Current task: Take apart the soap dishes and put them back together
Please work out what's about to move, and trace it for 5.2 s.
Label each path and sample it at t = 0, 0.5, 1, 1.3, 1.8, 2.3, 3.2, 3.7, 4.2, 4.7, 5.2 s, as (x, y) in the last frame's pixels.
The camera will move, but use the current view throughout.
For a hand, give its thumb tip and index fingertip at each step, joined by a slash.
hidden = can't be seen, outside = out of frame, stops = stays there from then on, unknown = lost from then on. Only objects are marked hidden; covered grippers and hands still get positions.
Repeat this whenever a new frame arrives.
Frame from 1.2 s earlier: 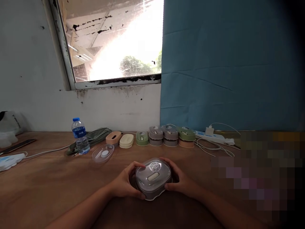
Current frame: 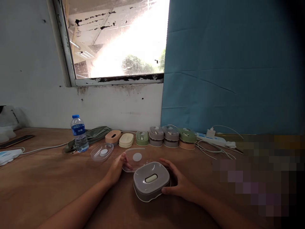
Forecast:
gray slotted soap dish shell: (152, 181) (152, 180) (152, 181) (152, 181) (152, 180) (152, 180) (151, 174) (138, 159) (134, 152) (113, 129) (116, 131)
clear soap dish lid: (136, 160) (136, 162) (137, 162) (118, 147) (104, 150) stops
left hand: (125, 152)/(128, 162) (127, 158)/(127, 155) (131, 172)/(136, 173) (121, 154)/(124, 152) (106, 151)/(108, 151) (112, 152)/(111, 145) (141, 185)/(147, 175) (127, 153)/(133, 153) (132, 164)/(134, 154) (114, 133)/(115, 130) (115, 136)/(115, 132)
right hand: (164, 192)/(161, 159) (164, 192)/(159, 160) (164, 191)/(159, 163) (163, 191)/(159, 163) (164, 191)/(159, 162) (164, 191)/(159, 163) (163, 183)/(160, 161) (163, 189)/(159, 163) (163, 193)/(157, 174) (164, 194)/(158, 176) (164, 194)/(158, 179)

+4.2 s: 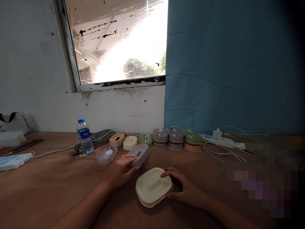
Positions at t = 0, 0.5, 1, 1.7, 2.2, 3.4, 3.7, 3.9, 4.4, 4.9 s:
gray slotted soap dish shell: (138, 155) (117, 132) (119, 134) (119, 135) stops
cream soap dish base: (154, 186) (155, 186) (156, 185) (156, 185) (156, 185) (139, 146) (132, 139) (133, 139) (132, 140) (130, 140)
left hand: (137, 167)/(138, 157) (118, 137)/(118, 133) (119, 139)/(119, 135) (119, 139)/(118, 135) (119, 140)/(119, 136) (141, 157)/(140, 157) (137, 138)/(136, 140) (138, 142)/(137, 138) unknown
right hand: (168, 197)/(162, 178) (169, 198)/(163, 180) (170, 198)/(163, 182) (170, 198)/(164, 182) (170, 198)/(163, 182) (168, 179)/(166, 166) (169, 187)/(167, 184) (170, 189)/(167, 186) (169, 189)/(167, 186) (170, 188)/(166, 181)

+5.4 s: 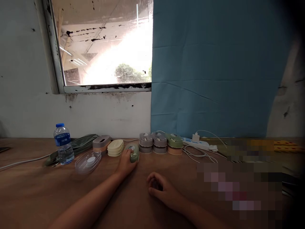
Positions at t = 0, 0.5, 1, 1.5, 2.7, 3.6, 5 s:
green slotted soap dish shell: (132, 153) (134, 193) (145, 215) (145, 215) (145, 215) (146, 216) (138, 181)
clear soap dish lid: (132, 149) (131, 187) (136, 178) (143, 171) (90, 160) (86, 160) (86, 160)
cream soap dish base: hidden (135, 194) (145, 216) (145, 216) (145, 216) (146, 217) (138, 187)
left hand: (136, 161)/(134, 153) (128, 207)/(129, 185) (126, 174)/(128, 172) (127, 184)/(137, 183) (86, 164)/(89, 165) outside/(146, 214) (127, 183)/(132, 187)
right hand: (151, 191)/(148, 185) (150, 201)/(146, 170) (151, 175)/(150, 175) (155, 172)/(156, 171) (159, 168)/(156, 173) (157, 172)/(156, 177) (153, 182)/(148, 173)

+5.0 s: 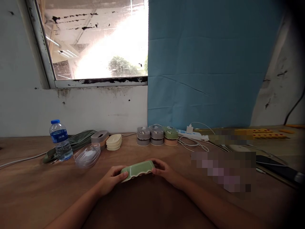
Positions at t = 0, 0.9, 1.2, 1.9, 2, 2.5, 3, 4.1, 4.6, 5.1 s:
green slotted soap dish shell: (138, 170) (139, 175) (139, 174) (131, 161) (127, 159) (120, 157) (109, 158) (106, 158) stops
cream soap dish base: (139, 176) (139, 181) (139, 185) (138, 184) (137, 185) (137, 185) (137, 184) (139, 175) (137, 171) (140, 173)
left hand: (129, 173)/(133, 176) (130, 177)/(133, 175) (129, 177)/(133, 175) (123, 165)/(128, 166) (123, 163)/(126, 161) (123, 165)/(122, 159) (115, 166)/(113, 162) (124, 190)/(134, 184) (129, 186)/(135, 182) (136, 193)/(144, 184)
right hand: (152, 170)/(147, 163) (155, 181)/(149, 166) (157, 187)/(148, 166) (157, 194)/(147, 156) (156, 195)/(147, 157) (155, 197)/(144, 173) (154, 197)/(146, 180) (152, 182)/(151, 177) (152, 177)/(148, 172) (151, 172)/(149, 169)

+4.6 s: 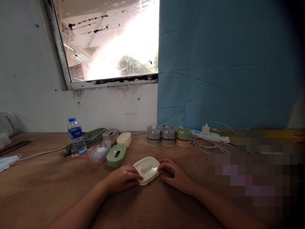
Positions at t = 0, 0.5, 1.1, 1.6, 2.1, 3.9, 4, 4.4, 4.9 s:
cream soap dish base: (147, 170) (150, 172) (152, 170) (159, 160) (161, 160) (122, 137) stops
gray soap dish with cream base: (153, 132) (153, 132) (153, 132) (153, 132) (155, 132) (87, 137) (88, 138) (93, 139) (128, 152)
clear soap dish lid: (153, 129) (153, 129) (153, 129) (153, 129) (155, 129) (83, 136) (84, 137) (88, 138) (125, 149)
left hand: (140, 184)/(146, 181) (146, 192)/(155, 184) (139, 177)/(146, 174) (150, 145)/(147, 134) (161, 136)/(151, 127) (94, 143)/(78, 140) (95, 143)/(79, 140) (99, 145)/(84, 140) (129, 169)/(119, 146)
right hand: (163, 177)/(159, 172) (162, 173)/(160, 170) (162, 184)/(157, 180) (171, 170)/(164, 161) (168, 174)/(162, 165) (121, 140)/(122, 137) unknown

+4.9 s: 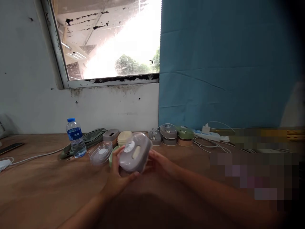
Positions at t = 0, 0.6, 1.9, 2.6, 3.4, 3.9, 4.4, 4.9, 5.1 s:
gray soap dish with cream base: (136, 154) (171, 175) (177, 169) (176, 168) (177, 168) (176, 170) (172, 179) (170, 175) (170, 175)
clear soap dish lid: (133, 151) (168, 169) (152, 166) (111, 140) (104, 151) stops
left hand: (137, 171)/(124, 147) (164, 188)/(158, 167) (142, 177)/(150, 169) (113, 147)/(116, 143) (102, 153)/(106, 151) (128, 156)/(126, 145) (163, 205)/(169, 189) (160, 195)/(162, 182) (159, 194)/(160, 182)
right hand: (147, 149)/(137, 151) (172, 164)/(161, 165) (183, 156)/(172, 158) (183, 156)/(173, 157) (182, 156)/(173, 158) (181, 157)/(170, 160) (173, 174)/(161, 174) (176, 170)/(162, 166) (177, 170)/(162, 165)

